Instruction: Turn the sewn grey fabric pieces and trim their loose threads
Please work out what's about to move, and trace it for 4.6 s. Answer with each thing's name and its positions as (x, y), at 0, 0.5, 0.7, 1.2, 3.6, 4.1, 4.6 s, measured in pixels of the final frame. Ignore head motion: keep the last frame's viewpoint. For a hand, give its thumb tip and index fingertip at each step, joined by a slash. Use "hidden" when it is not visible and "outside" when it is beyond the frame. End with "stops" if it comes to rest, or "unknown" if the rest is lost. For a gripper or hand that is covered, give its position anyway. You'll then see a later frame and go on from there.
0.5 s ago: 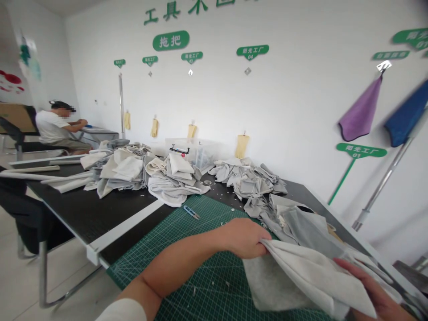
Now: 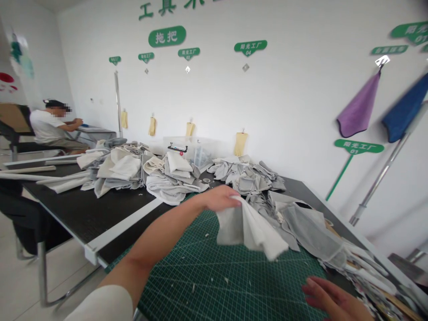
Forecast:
grey and white sewn fabric piece: (249, 227) (199, 184) (190, 176) stops
grey and white sewn fabric piece: (313, 232) (313, 232) (313, 232) (309, 225) hidden (292, 225) (265, 216)

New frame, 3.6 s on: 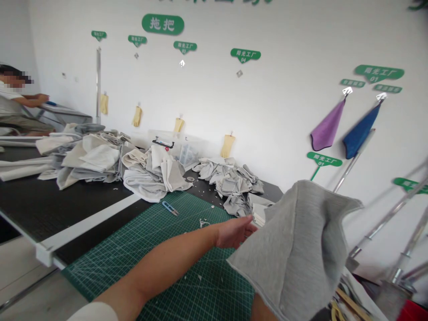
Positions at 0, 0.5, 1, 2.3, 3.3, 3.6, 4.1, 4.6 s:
grey and white sewn fabric piece: hidden (263, 223) (242, 215) (231, 223) (244, 222) (247, 225) (240, 221) (239, 221)
left hand: (250, 215)/(262, 238) (234, 193)/(232, 193) (223, 184)/(220, 188) (240, 209)/(238, 207) (232, 202)/(235, 193) (230, 205)/(221, 210) (231, 201)/(219, 205) (230, 196)/(218, 202)

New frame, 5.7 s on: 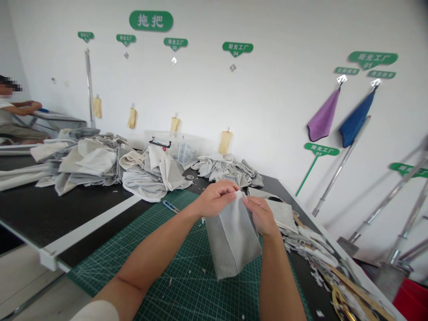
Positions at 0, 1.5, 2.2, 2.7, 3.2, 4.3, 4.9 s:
grey and white sewn fabric piece: (232, 235) (232, 231) (234, 231) (231, 231) (232, 232) (215, 242) (216, 242)
blue thread snips: (171, 207) (171, 207) (171, 207) (174, 210) (178, 207) (200, 200) (200, 205)
left hand: (236, 194)/(235, 201) (235, 194)/(236, 196) (206, 188)/(208, 185) (175, 206)/(181, 202) (178, 209)/(175, 207) (209, 204)/(208, 212) (208, 210)/(208, 213)
right hand: (243, 199)/(245, 211) (236, 200)/(239, 209) (236, 196)/(234, 200) (232, 198)/(230, 203) (232, 199)/(231, 204) (212, 213)/(210, 213) (214, 212)/(211, 212)

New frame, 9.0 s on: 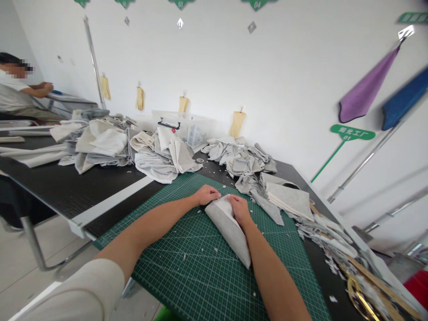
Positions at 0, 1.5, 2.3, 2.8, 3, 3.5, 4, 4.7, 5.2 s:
grey and white sewn fabric piece: (229, 226) (229, 225) (244, 220) (244, 200) (247, 198) (237, 222) (240, 227) (245, 226) (244, 226)
blue thread snips: (219, 194) (217, 192) (222, 195) (225, 178) (229, 171) (215, 184) (206, 193) stops
left hand: (220, 196)/(219, 198) (222, 191)/(219, 195) (231, 208)/(231, 207) (237, 182)/(230, 184) (240, 175)/(235, 173) (232, 198)/(231, 193) (237, 205)/(239, 203) (240, 241)/(239, 236) (250, 258)/(246, 249)
right hand: (229, 197)/(226, 196) (231, 196)/(229, 195) (251, 185)/(249, 183) (269, 178)/(265, 179) (274, 175)/(270, 177) (255, 202)/(253, 206) (256, 205)/(256, 204) (252, 211)/(245, 212) (252, 213)/(248, 212)

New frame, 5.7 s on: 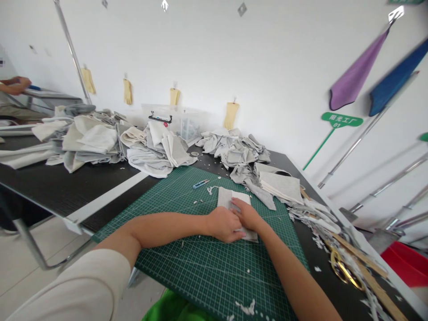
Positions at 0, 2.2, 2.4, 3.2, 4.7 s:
left hand: (243, 235)/(238, 227) (225, 195)/(220, 200) (226, 195)/(221, 201) (226, 197)/(225, 196) (226, 194)/(226, 195)

